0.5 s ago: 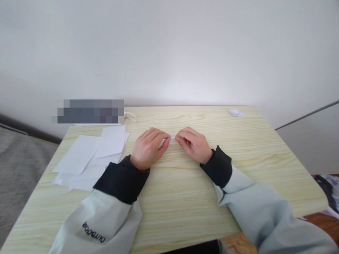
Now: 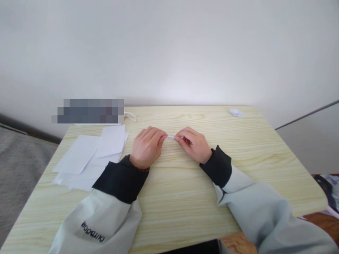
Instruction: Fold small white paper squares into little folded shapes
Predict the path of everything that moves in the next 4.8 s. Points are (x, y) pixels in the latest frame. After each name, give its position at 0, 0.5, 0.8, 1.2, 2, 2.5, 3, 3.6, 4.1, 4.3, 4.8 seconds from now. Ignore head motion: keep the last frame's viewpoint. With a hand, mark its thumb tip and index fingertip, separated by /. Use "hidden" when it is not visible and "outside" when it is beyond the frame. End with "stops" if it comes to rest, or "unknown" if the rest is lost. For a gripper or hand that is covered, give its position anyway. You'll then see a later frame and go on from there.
left hand: (166, 136)/(165, 139) (171, 144)/(171, 141) (169, 141)/(168, 140) (169, 141)/(169, 140) (169, 141)/(168, 141) (168, 140)/(169, 140) (169, 135)/(166, 134) (170, 140)/(171, 133) (169, 146)/(171, 138) (171, 143)/(171, 136) (173, 142)/(170, 138)
right hand: (176, 139)/(175, 141) (174, 141)/(177, 141) (176, 141)/(172, 141) (176, 140)/(173, 141) (176, 141)/(175, 142) (177, 140)/(177, 143) (177, 142)/(176, 143) (172, 150)/(172, 145) (169, 149)/(172, 146) (171, 146)/(174, 145) (174, 145)/(174, 145)

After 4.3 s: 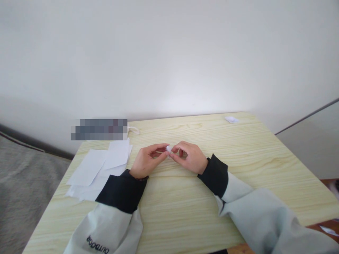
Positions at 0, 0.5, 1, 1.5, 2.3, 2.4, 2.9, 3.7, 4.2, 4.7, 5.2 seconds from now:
right hand: (171, 155)/(174, 154) (173, 155)/(174, 154) (172, 153)/(174, 155) (173, 152)/(173, 153) (171, 157)/(173, 154) (172, 156)/(173, 154) (173, 154)/(174, 150) (174, 153)/(172, 149) (177, 150)/(175, 148) (174, 151)/(172, 148) (177, 150)/(171, 148)

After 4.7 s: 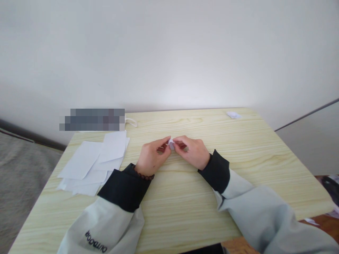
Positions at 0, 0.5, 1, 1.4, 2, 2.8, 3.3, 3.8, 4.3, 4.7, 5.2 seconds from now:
left hand: (171, 146)/(172, 138) (171, 145)/(171, 136) (172, 144)/(171, 139) (174, 145)/(171, 142) (172, 143)/(170, 144) (174, 149)/(173, 148) (174, 150)/(172, 151) (175, 149)/(174, 151) (173, 145)/(173, 151) (174, 148)/(172, 145) (175, 149)/(171, 145)
right hand: (175, 145)/(173, 143) (178, 144)/(172, 142) (179, 146)/(171, 145) (174, 146)/(175, 148) (173, 147)/(175, 151) (174, 147)/(175, 149) (176, 146)/(173, 148) (175, 147)/(175, 148) (176, 144)/(175, 146) (175, 146)/(175, 148) (174, 146)/(175, 150)

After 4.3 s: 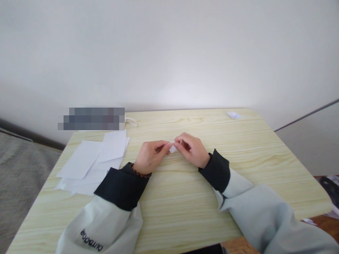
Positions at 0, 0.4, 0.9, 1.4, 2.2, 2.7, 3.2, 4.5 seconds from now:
small white folded paper: (173, 148) (170, 143) (170, 143) (171, 144) (173, 149) (173, 149) (172, 146) (173, 140)
left hand: (173, 145)/(173, 151) (174, 147)/(172, 145) (175, 149)/(171, 145) (172, 142)/(170, 141) (175, 145)/(173, 145) (174, 145)/(173, 146) (172, 142)/(170, 141) (169, 143)/(171, 142)
right hand: (175, 144)/(175, 146) (175, 146)/(175, 148) (174, 146)/(175, 150) (175, 146)/(175, 149) (176, 146)/(176, 149) (176, 146)/(175, 149) (178, 143)/(176, 145) (181, 138)/(178, 138)

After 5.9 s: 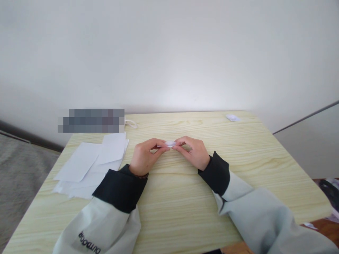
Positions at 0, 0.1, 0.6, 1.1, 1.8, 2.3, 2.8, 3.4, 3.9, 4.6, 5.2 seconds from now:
left hand: (171, 148)/(168, 148) (170, 148)/(167, 147) (171, 147)/(167, 145) (169, 144)/(167, 139) (170, 146)/(169, 143) (171, 148)/(170, 141) (169, 148)/(171, 144) (171, 150)/(171, 149) (171, 147)/(171, 147) (169, 149)/(169, 143) (171, 147)/(171, 147)

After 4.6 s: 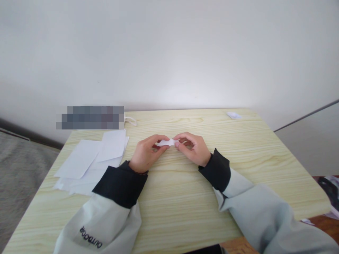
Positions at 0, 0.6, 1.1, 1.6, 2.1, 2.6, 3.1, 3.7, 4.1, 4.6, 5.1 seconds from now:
small white folded paper: (168, 143) (171, 144) (170, 141) (170, 143) (170, 146) (170, 146) (171, 148) (171, 150) (171, 149) (170, 147) (170, 141)
left hand: (169, 146)/(169, 141) (170, 145)/(170, 145) (167, 141)/(167, 140) (164, 145)/(167, 144) (166, 145)/(166, 146) (169, 148)/(169, 147) (171, 150)/(169, 149) (170, 151)/(168, 150) (170, 150)/(169, 149) (167, 149)/(168, 145) (162, 143)/(163, 141)
right hand: (176, 145)/(173, 141) (174, 146)/(172, 147) (176, 140)/(172, 140) (177, 142)/(174, 145) (178, 148)/(174, 149) (174, 148)/(172, 147) (174, 149)/(171, 149) (173, 151)/(171, 151) (173, 150)/(171, 149) (174, 147)/(172, 146) (178, 141)/(174, 140)

